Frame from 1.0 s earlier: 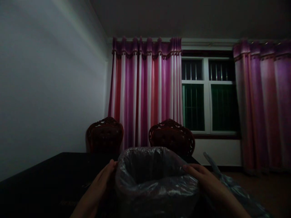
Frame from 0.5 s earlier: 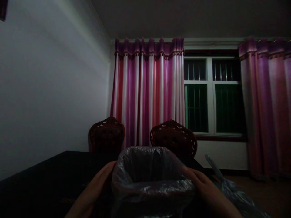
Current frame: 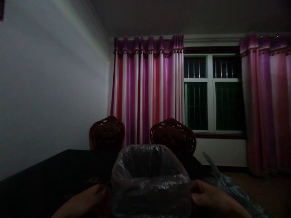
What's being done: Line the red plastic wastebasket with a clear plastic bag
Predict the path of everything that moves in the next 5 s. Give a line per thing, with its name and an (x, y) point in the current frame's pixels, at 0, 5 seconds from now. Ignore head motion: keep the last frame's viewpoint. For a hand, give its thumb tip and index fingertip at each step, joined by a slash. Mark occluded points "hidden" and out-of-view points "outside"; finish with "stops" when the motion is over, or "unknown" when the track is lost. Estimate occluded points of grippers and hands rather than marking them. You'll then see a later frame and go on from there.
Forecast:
red plastic wastebasket: (151, 194) (135, 168)
empty clear plastic bag: (151, 179) (136, 151)
left hand: (110, 186)/(113, 199) (118, 170)/(122, 164)
right hand: (191, 200)/(185, 203) (149, 185)/(150, 165)

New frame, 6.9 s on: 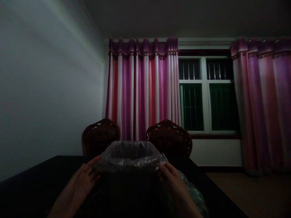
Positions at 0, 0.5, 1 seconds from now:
empty clear plastic bag: (130, 157) (136, 151) (138, 147)
left hand: (88, 162)/(96, 155) (112, 139)/(117, 134) (137, 132)/(136, 135)
right hand: (160, 164)/(158, 171) (169, 160)/(161, 153) (170, 156)/(157, 149)

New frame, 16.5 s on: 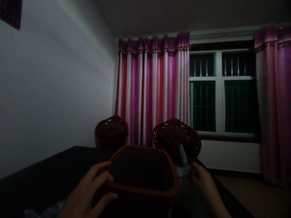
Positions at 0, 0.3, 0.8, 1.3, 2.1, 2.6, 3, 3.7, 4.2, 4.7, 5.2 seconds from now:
red plastic wastebasket: (142, 191) (138, 193) (134, 203) stops
filled clear plastic bag: (187, 193) (196, 182) (194, 144) (137, 147) (136, 175) (132, 175) (135, 173) (133, 179) (131, 176) (134, 177) (134, 175)
left hand: (112, 191)/(112, 179) (104, 204)/(106, 186) (95, 172)/(100, 164) (94, 167)/(100, 160) (136, 155)/(135, 156) (134, 156)/(134, 159) (120, 158)/(119, 158) (139, 154)/(137, 157) (131, 148)/(128, 152) (126, 146)/(123, 149) (117, 149)/(116, 150)
right hand: (195, 176)/(190, 173) (206, 165)/(206, 165) (204, 108)/(206, 110) (153, 113)/(156, 113) (142, 149)/(143, 150) (147, 160)/(144, 160) (157, 151)/(160, 154) (145, 177)/(141, 158) (146, 179)/(145, 169) (149, 168)/(149, 165) (157, 164)/(152, 167)

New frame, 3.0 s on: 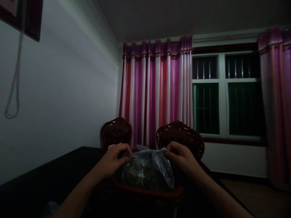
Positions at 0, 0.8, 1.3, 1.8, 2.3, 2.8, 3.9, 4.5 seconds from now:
filled clear plastic bag: (146, 171) (145, 176) (143, 173) (146, 174) (146, 173) (145, 169) (144, 172) (143, 165)
left hand: (133, 158)/(132, 158) (150, 155)/(147, 157) (142, 149)/(140, 153) (138, 148)/(136, 150) (130, 150)/(130, 151) (113, 150)/(112, 151) (129, 150)/(129, 153) (124, 143)/(123, 144)
right hand: (165, 152)/(167, 155) (155, 174)/(151, 158) (156, 177)/(154, 168) (159, 167)/(158, 165) (165, 164)/(161, 166) (176, 156)/(176, 158) (169, 154)/(169, 155) (181, 150)/(177, 149)

